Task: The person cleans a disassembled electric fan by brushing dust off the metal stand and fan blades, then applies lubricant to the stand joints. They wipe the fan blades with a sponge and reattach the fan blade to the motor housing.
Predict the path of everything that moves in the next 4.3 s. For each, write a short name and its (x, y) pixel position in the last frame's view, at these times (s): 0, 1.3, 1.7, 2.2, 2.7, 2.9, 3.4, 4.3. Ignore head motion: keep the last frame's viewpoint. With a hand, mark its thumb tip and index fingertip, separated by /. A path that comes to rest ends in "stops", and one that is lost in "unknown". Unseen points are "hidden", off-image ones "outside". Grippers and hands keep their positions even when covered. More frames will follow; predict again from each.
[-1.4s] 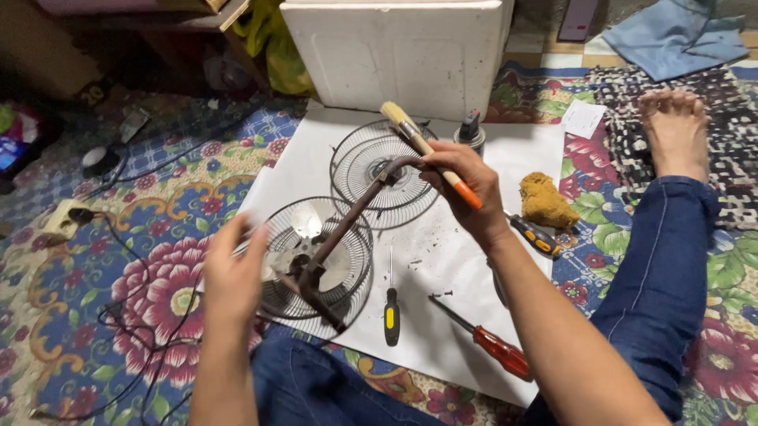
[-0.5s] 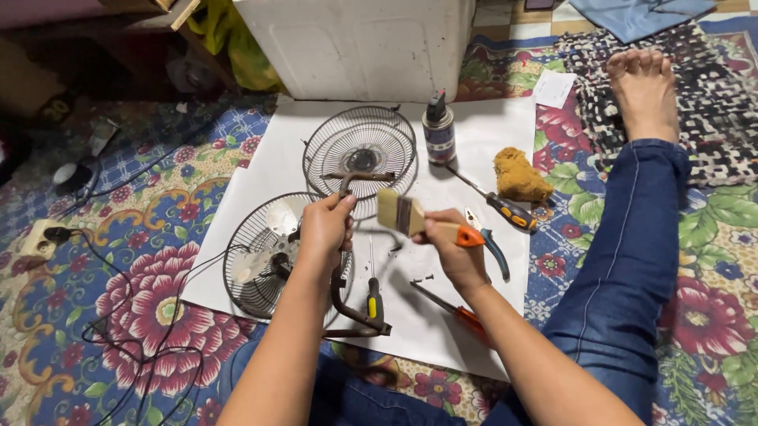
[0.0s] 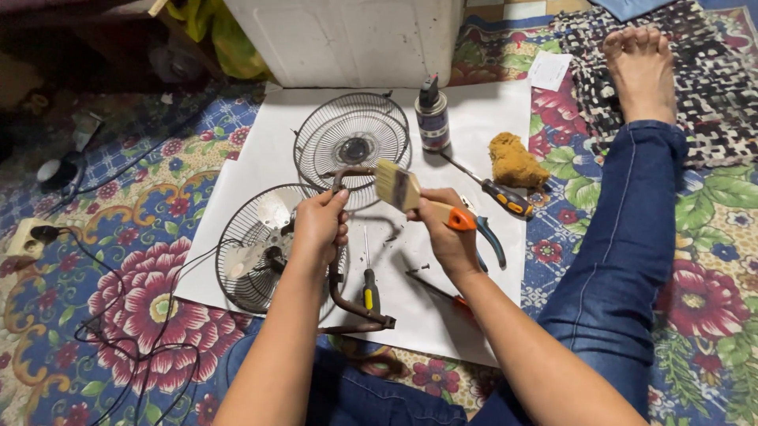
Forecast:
brown bent metal fan stand: (335, 243) (324, 217) (312, 197) (309, 207) (313, 223) (310, 234) (292, 235) (275, 203)
orange-tipped paintbrush: (422, 200) (460, 183) (471, 186) (455, 195) (456, 187) (447, 174) (418, 194) (412, 181)
left hand: (346, 192)/(354, 196) (352, 195)/(353, 206) (342, 196)/(337, 193) (339, 204)/(331, 199) (340, 230)/(337, 214) (345, 241)/(340, 228) (341, 245)/(334, 232) (334, 277)/(323, 281)
right hand: (423, 202)/(419, 195) (469, 180)/(467, 169) (485, 172)/(484, 170) (462, 186)/(456, 182) (461, 185)/(454, 178) (453, 182)/(448, 169) (423, 208)/(419, 195) (411, 168)/(416, 172)

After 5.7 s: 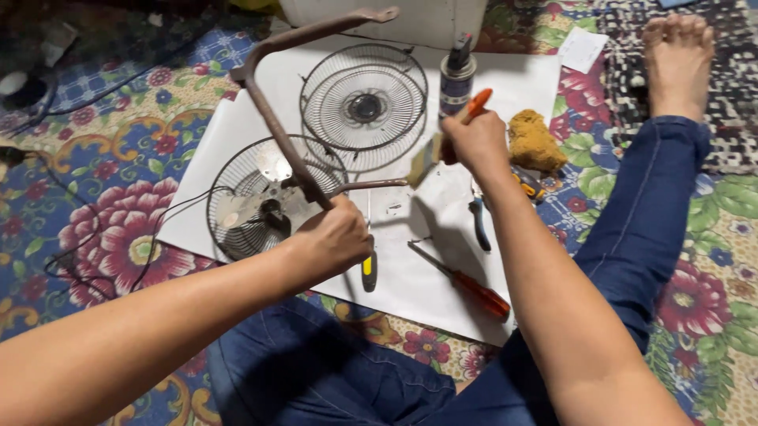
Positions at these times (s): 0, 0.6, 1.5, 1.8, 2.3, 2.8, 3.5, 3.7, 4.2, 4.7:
brown bent metal fan stand: (294, 160) (262, 173) (253, 145) (244, 166) (261, 169) (289, 189) (307, 210) (300, 211) (280, 203) (256, 170)
orange-tipped paintbrush: (445, 140) (458, 110) (448, 161) (455, 160) (452, 142) (456, 139) (425, 148) (448, 171) (453, 170) (474, 139)
left hand: (344, 239)/(338, 231) (337, 214)/(334, 211) (286, 127)/(293, 143) (283, 116)/(294, 143) (301, 116)/(306, 143) (297, 128)/(314, 155) (300, 194)/(321, 209) (289, 196)/(313, 210) (266, 183)/(293, 193) (202, 130)/(241, 133)
right hand: (445, 120)/(454, 126) (461, 104)/(458, 107) (472, 155)/(465, 153) (475, 152)/(469, 147) (458, 139)/(453, 136) (463, 140)/(458, 133) (448, 147)/(441, 143) (459, 156)/(454, 155) (459, 162)/(456, 159) (502, 127)/(487, 128)

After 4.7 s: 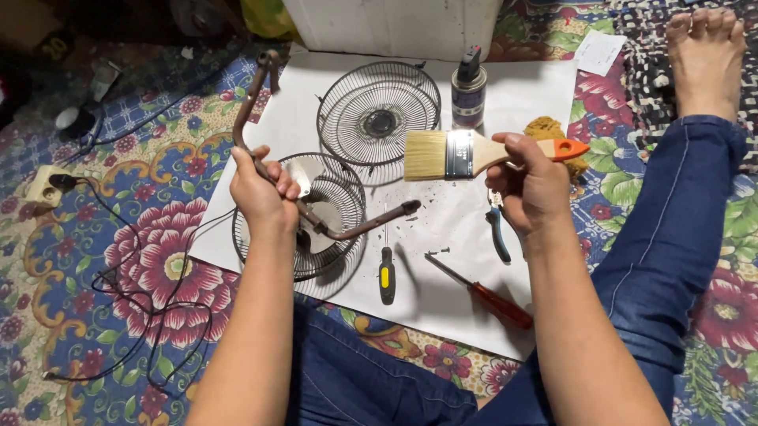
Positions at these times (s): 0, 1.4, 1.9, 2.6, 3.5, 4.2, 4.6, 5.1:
brown bent metal fan stand: (278, 186) (335, 161) (289, 172) (268, 188) (283, 156) (299, 151) (266, 161) (261, 172)
orange-tipped paintbrush: (486, 153) (464, 184) (473, 186) (449, 171) (470, 162) (415, 172) (478, 191) (461, 202)
left hand: (230, 150)/(265, 152) (336, 124)/(346, 122) (235, 114)/(271, 125) (213, 164)/(245, 162) (194, 138)/(231, 136) (227, 145)/(255, 145) (202, 120)/(229, 130) (208, 133)/(245, 138)
right hand: (513, 140)/(499, 141) (469, 166)/(462, 170) (487, 171)/(479, 171) (474, 166)/(465, 164) (484, 157)/(475, 154) (422, 185)/(418, 174) (491, 181)/(487, 182) (481, 203)/(471, 207)

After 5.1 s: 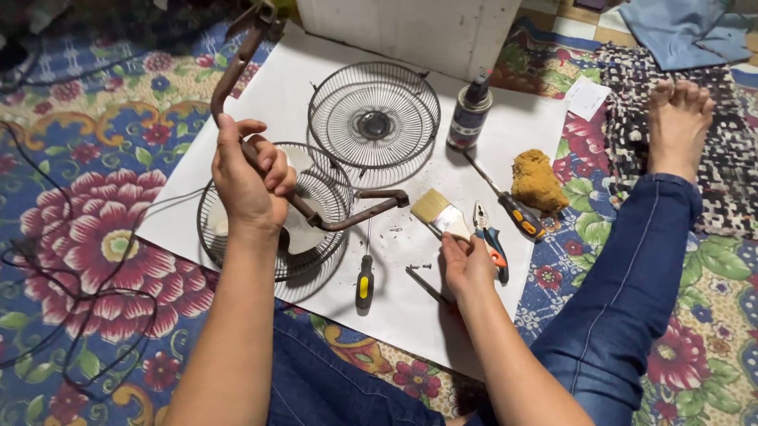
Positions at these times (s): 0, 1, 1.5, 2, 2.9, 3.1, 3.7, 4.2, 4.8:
brown bent metal fan stand: (270, 175) (283, 203) (293, 196) (302, 206) (303, 210) (302, 215) (314, 230) (331, 232) (352, 243)
orange-tipped paintbrush: (457, 232) (428, 220) stops
lubricant spray can: (470, 114) (470, 114) (470, 114) (470, 114) (470, 114) (470, 114) (478, 117) (473, 158) (417, 231)
left hand: (216, 118)/(257, 131) (229, 138)/(272, 152) (236, 143)/(287, 147) (248, 149)/(283, 150) (241, 155)/(274, 154) (241, 153)/(271, 154) (281, 158)/(310, 166) (309, 160)/(339, 173) (341, 173)/(369, 185)
right hand: (474, 236)/(462, 237) (426, 244)/(420, 224) (445, 230)/(439, 214) (448, 228)/(443, 213) (455, 234)/(446, 214) (449, 250)/(440, 229) (461, 100)/(498, 81) (466, 142)/(481, 99) (398, 214)/(401, 185)

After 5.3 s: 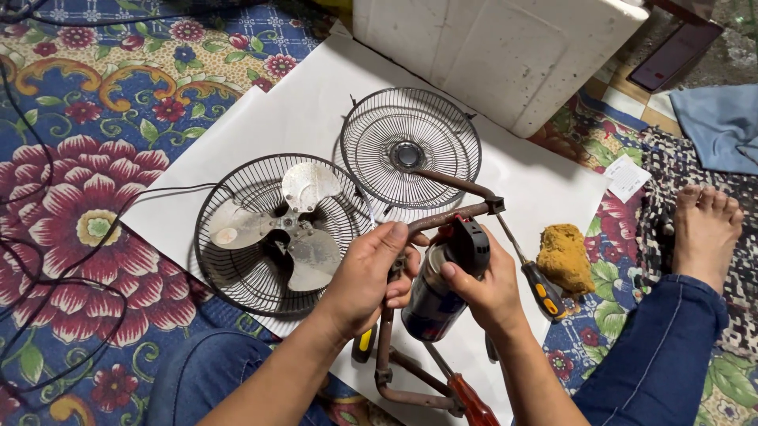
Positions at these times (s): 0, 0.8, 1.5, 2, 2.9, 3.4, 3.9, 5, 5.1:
brown bent metal fan stand: (390, 302) (388, 301) (364, 277) (317, 233) (318, 237) (316, 236) (314, 235) (308, 234) (308, 234)
lubricant spray can: (444, 284) (446, 283) (500, 283) (457, 347) (433, 332) (436, 332) (443, 329) (452, 321) (452, 321)
left hand: (399, 225)/(423, 245) (399, 224)/(422, 244) (342, 189)/(371, 201) (242, 162)/(280, 161) (242, 163)/(281, 163) (238, 164)/(278, 163) (237, 166)/(276, 163) (231, 165)/(270, 163) (231, 165)/(269, 162)
right hand: (445, 267)/(446, 240) (446, 267)/(449, 239) (498, 260)/(507, 230) (451, 329)/(456, 293) (421, 322)/(434, 292) (424, 324)/(435, 290) (432, 318)/(444, 289) (443, 298)/(457, 280) (444, 297)/(456, 280)

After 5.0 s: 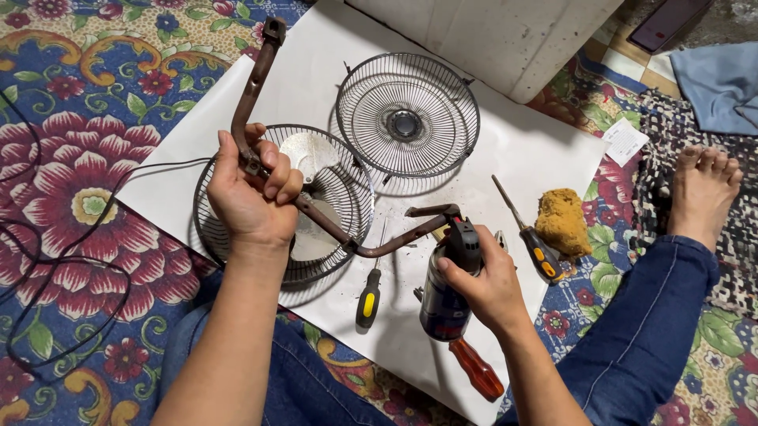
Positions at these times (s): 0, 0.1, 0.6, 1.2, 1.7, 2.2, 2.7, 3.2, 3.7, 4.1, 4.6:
brown bent metal fan stand: (302, 204) (302, 204) (298, 201) (303, 199) (318, 203) (324, 205) (323, 204) (323, 203) (322, 202) (323, 202) (358, 196)
lubricant spray can: (450, 284) (450, 284) (449, 289) (426, 296) (387, 301) (389, 305) (387, 305) (394, 308) (395, 307) (413, 294) (473, 267)
left hand: (216, 133)/(257, 129) (215, 132)/(257, 129) (214, 134)/(252, 129) (210, 140)/(253, 148) (229, 144)/(272, 152) (235, 144)/(279, 154) (236, 144)/(280, 153) (232, 145)/(275, 152) (231, 145)/(274, 153) (233, 149)/(274, 151) (293, 143)/(299, 130)
right hand: (440, 263)/(453, 245) (441, 262)/(452, 245) (437, 277)/(450, 251) (410, 289)/(423, 257) (367, 290)/(381, 262) (367, 285)/(385, 262) (367, 285)/(384, 262) (375, 292)/(391, 268) (376, 290)/(393, 267) (414, 270)/(420, 238) (487, 244)/(478, 210)

